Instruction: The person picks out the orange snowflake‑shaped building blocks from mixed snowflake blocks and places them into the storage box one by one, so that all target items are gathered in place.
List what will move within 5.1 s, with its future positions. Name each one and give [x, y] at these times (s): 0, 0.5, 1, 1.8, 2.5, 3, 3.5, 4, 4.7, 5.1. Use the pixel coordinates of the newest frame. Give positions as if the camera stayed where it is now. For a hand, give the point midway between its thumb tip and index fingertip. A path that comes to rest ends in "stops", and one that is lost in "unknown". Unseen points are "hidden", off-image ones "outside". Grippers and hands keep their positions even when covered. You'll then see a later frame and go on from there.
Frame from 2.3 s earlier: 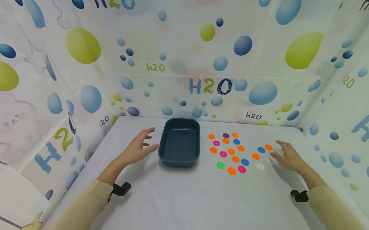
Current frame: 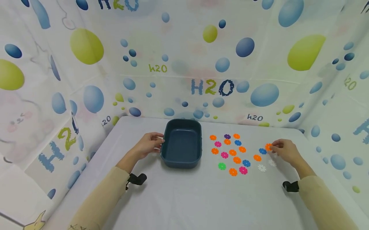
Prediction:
orange snowflake block: [269, 148] [261, 143] [251, 142] [225, 137] [197, 137] [182, 146] [176, 151] [174, 154] stops
right hand: [266, 147] [258, 142] [248, 141] [222, 137] [194, 136] [180, 144] [173, 149] stops

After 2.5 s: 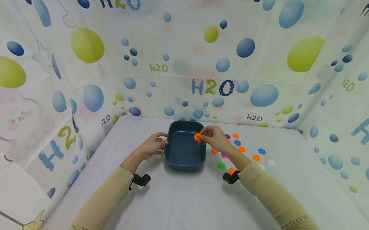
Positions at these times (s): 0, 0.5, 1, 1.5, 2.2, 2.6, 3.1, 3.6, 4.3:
orange snowflake block: [198, 137] [183, 146] [176, 151] [174, 154] stops
right hand: [195, 136] [180, 144] [173, 149] [172, 152] [173, 153] [172, 150] [181, 147] [194, 148] [225, 150]

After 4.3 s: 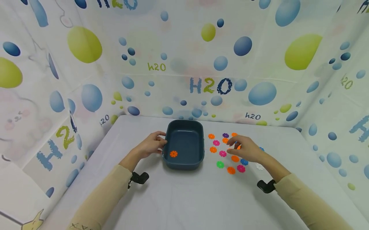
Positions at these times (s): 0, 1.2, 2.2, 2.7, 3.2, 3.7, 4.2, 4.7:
orange snowflake block: hidden [255, 156] [253, 155] [240, 150] [220, 146] [201, 143] [186, 143] [175, 146]
right hand: [223, 149] [252, 156] [249, 154] [237, 148] [217, 146] [197, 142] [183, 143] [172, 144]

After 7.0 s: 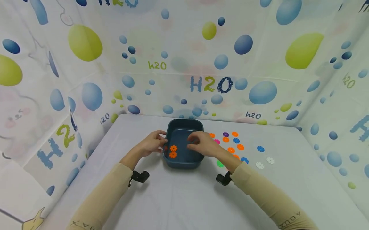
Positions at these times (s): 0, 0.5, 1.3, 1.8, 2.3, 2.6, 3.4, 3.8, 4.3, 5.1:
orange snowflake block: [240, 147] [240, 147] [240, 147] [240, 147] [241, 146] [241, 147] [229, 141] [214, 139] [194, 140] [176, 140]
right hand: [183, 144] [211, 144] [236, 145] [237, 146] [238, 146] [238, 146] [227, 139] [211, 138] [192, 139] [174, 138]

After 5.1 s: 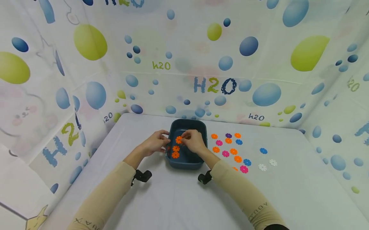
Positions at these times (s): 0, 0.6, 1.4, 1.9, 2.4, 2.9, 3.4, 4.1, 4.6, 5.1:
right hand: [177, 139] [176, 139] [175, 141] [177, 138] [191, 142] [218, 136] [233, 132] [235, 135] stops

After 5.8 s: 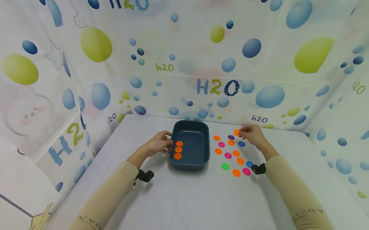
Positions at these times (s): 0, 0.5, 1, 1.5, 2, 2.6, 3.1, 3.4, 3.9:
orange snowflake block: [238, 133] [229, 132] [212, 132] [194, 129] [184, 129] [181, 137] stops
right hand: [234, 131] [226, 131] [210, 131] [192, 128] [181, 129] [179, 136] [179, 137] [178, 137] [180, 131]

